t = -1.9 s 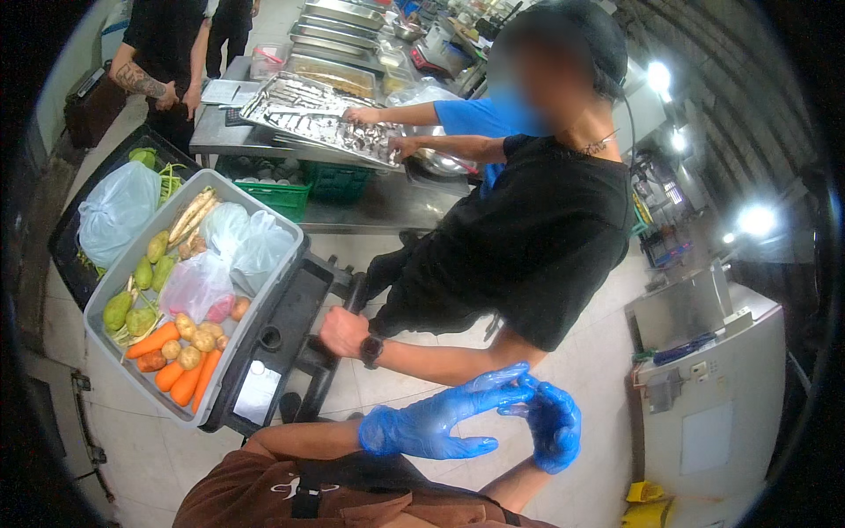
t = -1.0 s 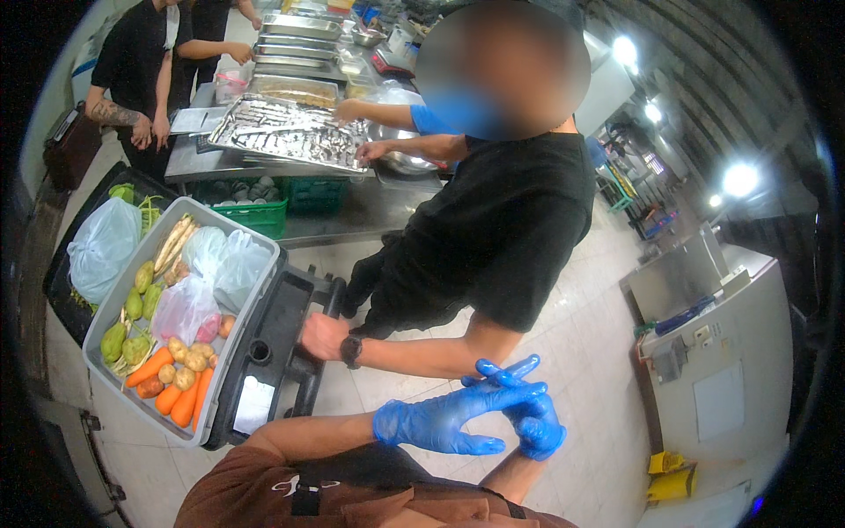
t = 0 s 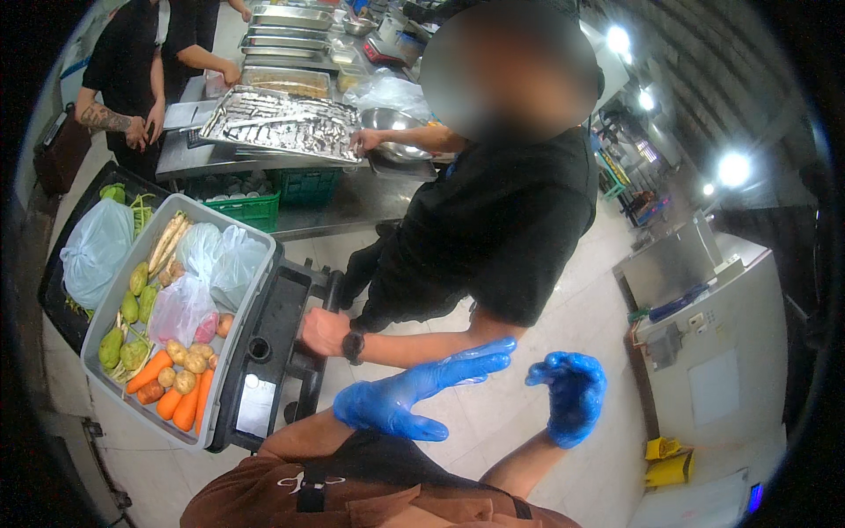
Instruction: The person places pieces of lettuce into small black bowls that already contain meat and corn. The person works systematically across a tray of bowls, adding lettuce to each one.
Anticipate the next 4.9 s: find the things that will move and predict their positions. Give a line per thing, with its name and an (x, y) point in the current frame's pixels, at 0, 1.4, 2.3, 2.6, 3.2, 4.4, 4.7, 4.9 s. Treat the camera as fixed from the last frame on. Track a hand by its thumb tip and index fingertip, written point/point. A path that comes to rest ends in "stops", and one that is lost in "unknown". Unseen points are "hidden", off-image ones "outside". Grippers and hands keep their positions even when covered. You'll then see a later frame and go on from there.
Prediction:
right hand: (588, 399)/(563, 361) (509, 442)/(484, 389) (481, 444)/(457, 398) (473, 405)/(460, 344) (583, 389)/(583, 340) (587, 473)/(589, 456) (589, 476)/(595, 462) (593, 474)/(598, 459)

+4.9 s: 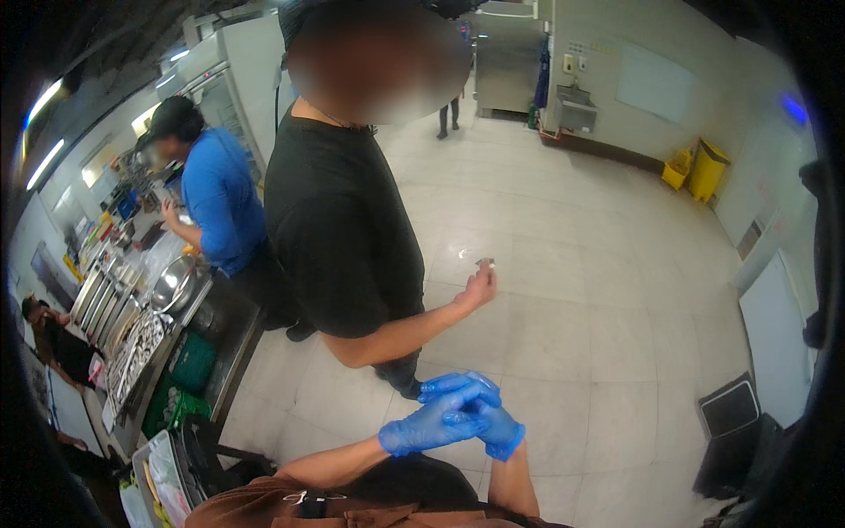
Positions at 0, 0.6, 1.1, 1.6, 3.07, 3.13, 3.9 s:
left hand: (490, 420)/(496, 403) (500, 380)/(516, 356) (468, 323)/(481, 292) (476, 305)/(483, 310) (632, 290)/(636, 293) (629, 275)/(632, 277) (608, 149)/(608, 147)
right hand: (443, 421)/(440, 392) (461, 363)/(465, 329) (479, 326)/(486, 295) (495, 317)/(489, 296) (633, 293)/(628, 288) (630, 277)/(624, 272) (612, 154)/(608, 149)

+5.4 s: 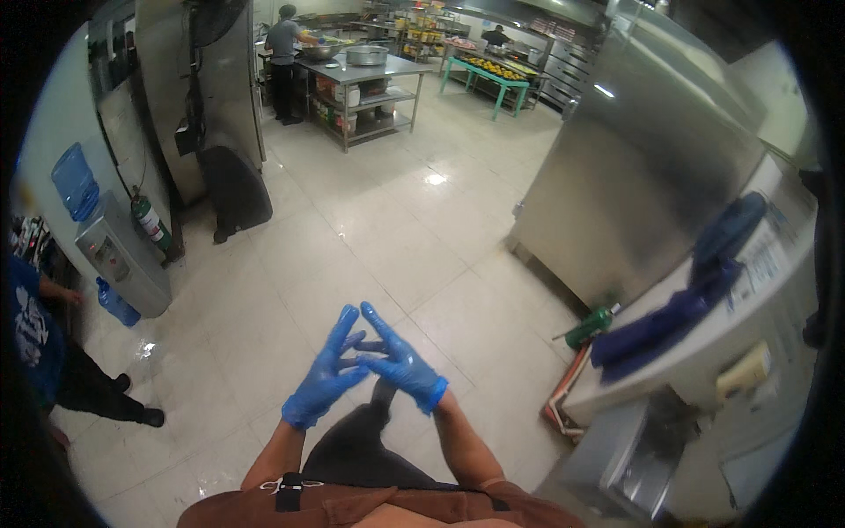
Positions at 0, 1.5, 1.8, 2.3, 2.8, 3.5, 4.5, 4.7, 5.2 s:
left hand: (367, 367)/(353, 313) (541, 105)/(545, 108) (544, 108)/(547, 114) (531, 92)/(539, 100) (519, 78)/(529, 86) (512, 82)/(523, 91) (519, 87)/(528, 92) (518, 85)/(527, 92) (511, 80)/(514, 79)
right hand: (361, 359)/(369, 310) (553, 119)/(555, 121) (546, 108)/(550, 110) (529, 93)/(535, 97) (518, 84)/(525, 85) (512, 85)/(521, 87) (531, 73)/(542, 66) (534, 74)/(546, 68) (511, 83)/(517, 84)

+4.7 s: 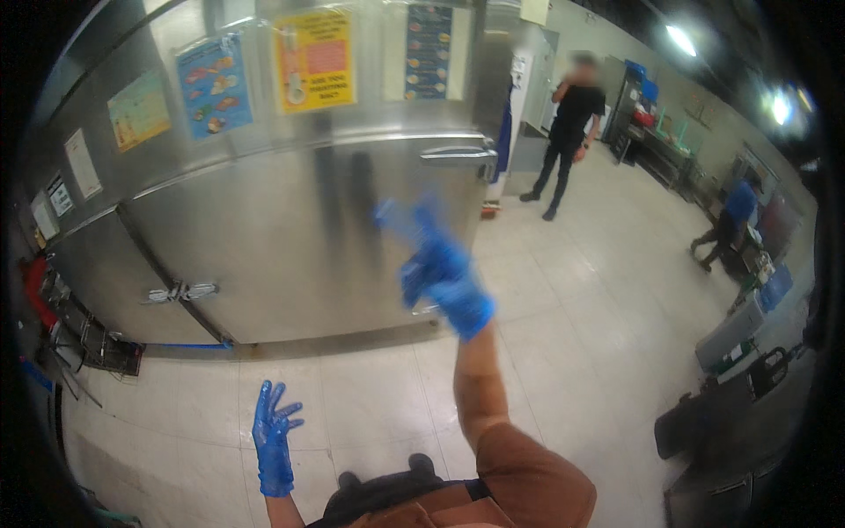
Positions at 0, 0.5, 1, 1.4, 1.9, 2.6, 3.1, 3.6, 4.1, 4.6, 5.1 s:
left hand: (285, 417)/(267, 383) (150, 469)/(132, 461) (88, 443)/(78, 434) unknown
right hand: (404, 286)/(404, 206) (154, 469)/(138, 448) unknown

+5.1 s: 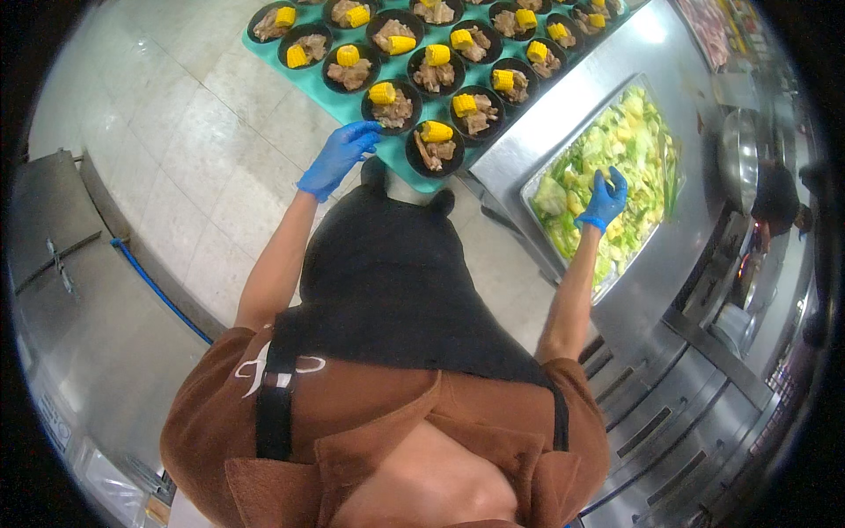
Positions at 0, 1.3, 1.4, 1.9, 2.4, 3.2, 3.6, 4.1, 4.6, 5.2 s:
pale yellow vegetable chunks: (606, 178) (449, 157) (448, 156) (449, 154) (458, 144) (446, 156) (445, 162) stops
left hand: (375, 137)/(382, 130) (411, 159)/(405, 159) (417, 167)/(412, 166) (450, 183)/(445, 174) (449, 164)/(446, 155) (443, 171)/(435, 163) (440, 172)/(432, 159) (449, 170)/(436, 154) (417, 160)/(408, 154) (449, 162)/(455, 156)
right hand: (598, 173)/(609, 169) (466, 164)/(466, 151) (463, 158)/(464, 145) (455, 161)/(454, 148) (461, 149)/(463, 136) (449, 162)/(455, 149) (458, 162)/(454, 152) (452, 161)/(449, 152) (450, 148)/(454, 138) (502, 172)/(509, 165)

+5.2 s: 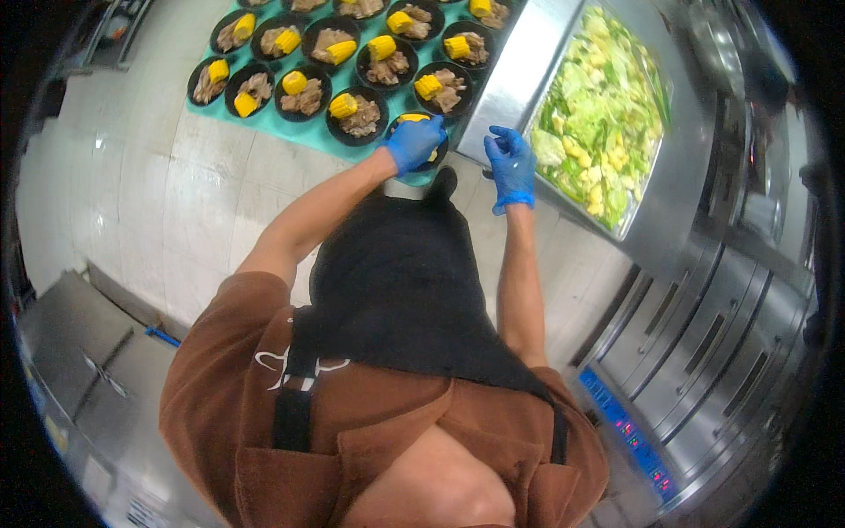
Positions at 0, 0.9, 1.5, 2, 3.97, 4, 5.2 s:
pale yellow vegetable piece: hidden hidden hidden hidden (555, 149) (554, 148) (624, 154)
left hand: (432, 146)/(437, 138) (431, 140)/(436, 134) (425, 149)/(435, 141) (423, 143)/(433, 137) (555, 149)/(550, 135) (555, 148)/(550, 134) (604, 133)/(611, 130)
right hand: (488, 141)/(493, 131) (551, 203)/(555, 197) (552, 189)/(557, 182) (536, 206)/(542, 198) (551, 154)/(554, 139) (551, 154)/(554, 139) (619, 153)/(622, 149)

